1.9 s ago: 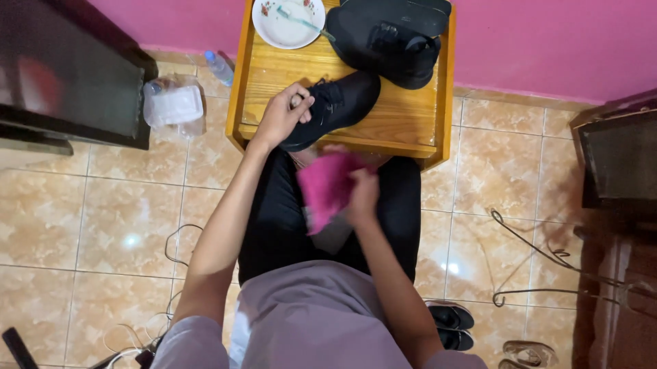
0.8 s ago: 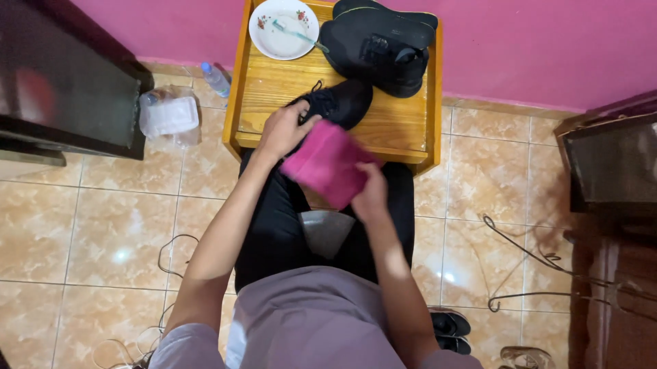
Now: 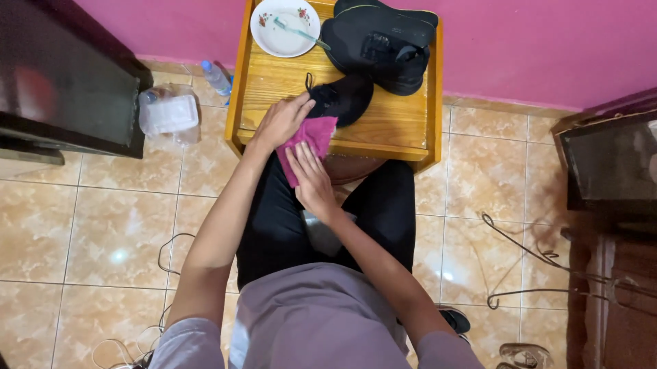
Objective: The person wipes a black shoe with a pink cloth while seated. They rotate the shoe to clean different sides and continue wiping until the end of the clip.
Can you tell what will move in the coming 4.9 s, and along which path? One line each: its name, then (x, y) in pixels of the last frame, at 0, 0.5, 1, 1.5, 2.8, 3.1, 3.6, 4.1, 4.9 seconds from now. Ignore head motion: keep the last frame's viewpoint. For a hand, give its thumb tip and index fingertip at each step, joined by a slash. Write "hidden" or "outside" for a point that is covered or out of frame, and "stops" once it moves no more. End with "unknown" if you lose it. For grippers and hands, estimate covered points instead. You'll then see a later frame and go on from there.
black lace-up shoe: (328, 107) (326, 106) (328, 107) (328, 114) (315, 124) (315, 124) (317, 122) (311, 124) (308, 114)
pink cloth: (309, 145) (324, 130) (322, 142) (340, 176) (360, 129) (356, 127) (364, 121) (374, 116) (341, 124)
left hand: (313, 103)/(309, 108) (314, 105)/(317, 106) (320, 111)/(315, 105) (308, 124)/(297, 125) (310, 135)/(313, 110) (304, 134)/(308, 108) (309, 133)/(307, 108) stops
right hand: (302, 173)/(287, 147) (309, 153)/(314, 128) (303, 174)/(311, 135) (363, 157)/(371, 160) (341, 156)/(348, 119) (347, 153)/(342, 120) (354, 147)/(350, 113) (390, 116)/(395, 108) (339, 156)/(323, 127)

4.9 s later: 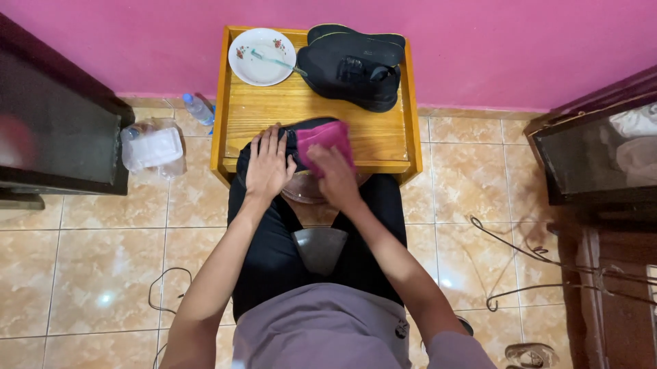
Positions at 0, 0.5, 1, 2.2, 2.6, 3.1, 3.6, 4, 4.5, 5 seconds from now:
black lace-up shoe: (292, 140) (286, 152) (290, 150) (294, 155) (294, 162) (292, 161) (291, 164) (282, 155) (294, 146) (295, 159)
pink cloth: (324, 147) (340, 142) (327, 158) (344, 151) (334, 161) (340, 158) (337, 162) (312, 159) (295, 173) (344, 154)
left hand: (291, 158)/(285, 134) (270, 160)/(237, 143) (290, 181)/(264, 144) (291, 178)/(251, 160) (288, 206)/(253, 165) (286, 195)/(251, 162) (288, 200)/(252, 167) (284, 184)/(245, 164) (288, 190)/(254, 169) (292, 194)/(256, 166)
right hand: (325, 177)/(307, 151) (330, 169)/(321, 138) (312, 184)/(303, 157) (340, 167)/(333, 146) (332, 184)/(322, 158) (340, 181)/(332, 153) (331, 183)/(321, 160) (307, 188)/(293, 162) (282, 195)/(267, 174) (335, 173)/(329, 151)

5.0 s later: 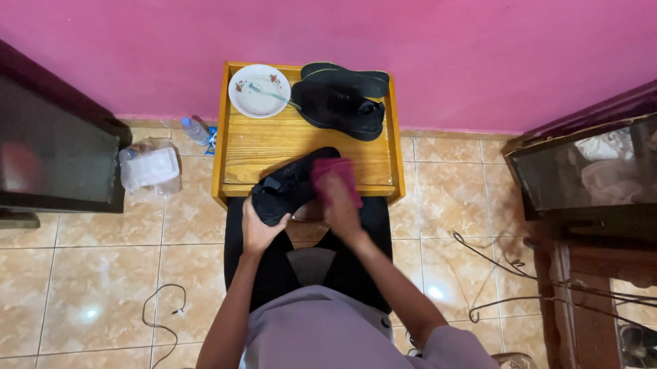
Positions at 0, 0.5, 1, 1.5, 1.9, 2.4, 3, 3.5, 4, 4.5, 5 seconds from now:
pink cloth: (335, 181) (325, 187) (347, 174) (350, 173) (346, 168) (339, 167) (307, 182) (301, 190) (312, 187) (325, 193) (314, 174)
left hand: (287, 217)/(255, 191) (287, 217)/(254, 193) (291, 220)/(260, 194) (292, 222)/(262, 193) (292, 222)/(264, 195) (293, 222)/(267, 194) (288, 223)/(293, 197) (281, 218)/(282, 201) (283, 215)/(280, 197) (280, 210)/(252, 187) (284, 211)/(253, 185)
right hand: (326, 198)/(321, 179) (314, 200)/(306, 184) (342, 184)/(334, 169) (342, 189)/(335, 168) (333, 184)/(327, 161) (327, 166)/(323, 147) (306, 190)/(288, 181) (291, 224)/(279, 199) (314, 196)/(298, 174) (352, 179)/(353, 174) (313, 203)/(295, 176)

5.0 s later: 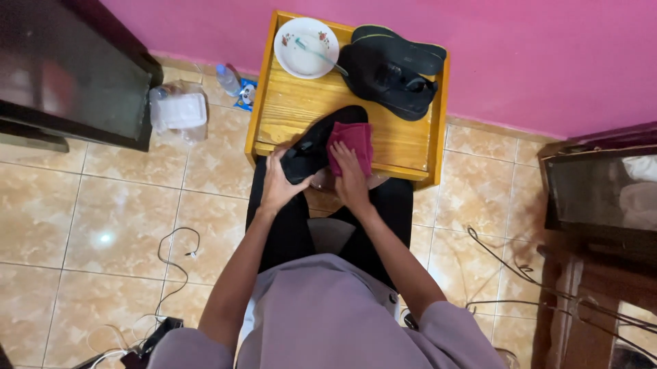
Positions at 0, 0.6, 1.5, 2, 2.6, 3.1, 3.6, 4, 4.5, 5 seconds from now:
black lace-up shoe: (316, 145) (326, 144) (321, 144) (322, 142) (349, 143) (337, 146) (341, 158) (351, 171) (340, 149) (340, 152)
pink cloth: (350, 148) (379, 128) (348, 161) (322, 183) (357, 192) (362, 152) (362, 186) (444, 167) (351, 157) (352, 159)
left hand: (313, 180)/(287, 149) (314, 179)/(286, 149) (315, 181)/(284, 151) (324, 172)/(296, 143) (339, 175)/(335, 136) (331, 166)/(334, 130) (338, 201)/(347, 147) (326, 197)/(361, 142) (339, 143)/(330, 121) (347, 143)/(349, 121)
right hand: (344, 177)/(331, 146) (365, 148)/(364, 120) (329, 184)/(328, 153) (318, 199)/(321, 169) (374, 186)/(385, 180) (357, 177)/(343, 148) (371, 180)/(361, 162) (472, 162)/(475, 160) (357, 162)/(347, 140) (354, 170)/(348, 147)

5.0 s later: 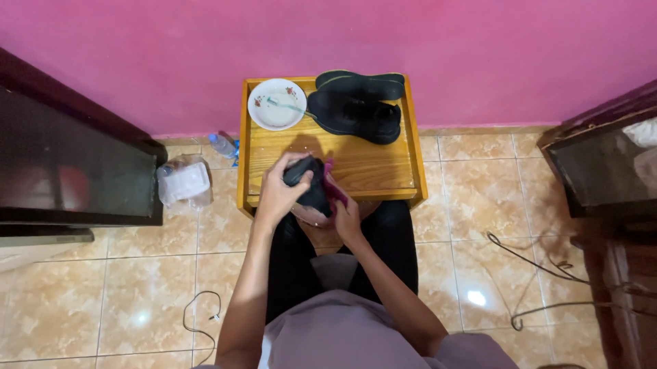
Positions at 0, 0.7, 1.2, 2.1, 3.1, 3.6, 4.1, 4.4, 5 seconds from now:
black lace-up shoe: (311, 183) (305, 203) (311, 193) (297, 202) (306, 199) (278, 193) (289, 190) (295, 192) (293, 184)
pink cloth: (333, 187) (323, 178) (326, 173) (330, 182) (329, 249) (359, 176) (322, 184) (311, 217) (370, 212)
left hand: (315, 175)/(313, 155) (296, 164)/(301, 173) (290, 162)/(304, 168) (266, 194)/(277, 197) (311, 236)/(295, 208) (239, 189)/(244, 197) (270, 185)/(266, 192) (267, 183)/(267, 191) (241, 198)/(250, 206)
right hand: (337, 196)/(326, 176) (321, 205)/(306, 181) (331, 189)/(323, 164) (333, 202)/(324, 175) (341, 227)/(340, 224) (371, 183)/(379, 182) (319, 208)/(306, 188) (315, 219)/(312, 192) (390, 201)/(389, 198)

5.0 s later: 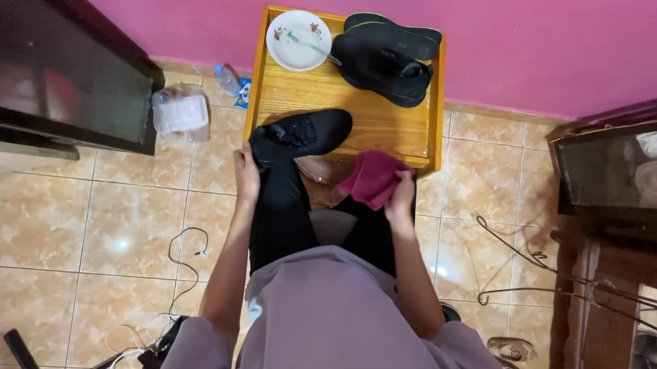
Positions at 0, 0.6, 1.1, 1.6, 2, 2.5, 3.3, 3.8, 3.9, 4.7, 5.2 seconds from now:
black lace-up shoe: (302, 135) (304, 134) (310, 132) (297, 127) (304, 124) (297, 133) (332, 132) (340, 125) (344, 126) (345, 136) (338, 135)
pink cloth: (374, 178) (367, 160) (376, 157) (324, 144) (314, 154) (335, 144) (350, 157) (362, 144) (364, 142) (360, 142) (349, 154)
left hand: (245, 141)/(252, 152) (280, 140)/(270, 133) (290, 130)/(295, 124) (288, 139)/(281, 142) (286, 140)/(279, 141) (280, 164)/(249, 134) (347, 165)/(327, 136) (341, 150)/(332, 131) (343, 151)/(335, 131) (346, 157)/(336, 141) (338, 153)/(324, 135)
right hand: (397, 170)/(396, 167) (377, 145)/(378, 145) (384, 155)/(392, 154) (313, 171)/(304, 139) (303, 184)/(294, 151) (319, 174)/(321, 140) (350, 167)/(351, 146) (348, 172)/(357, 144) (356, 164)/(364, 139) (353, 163)/(356, 139) (351, 173)/(353, 152)

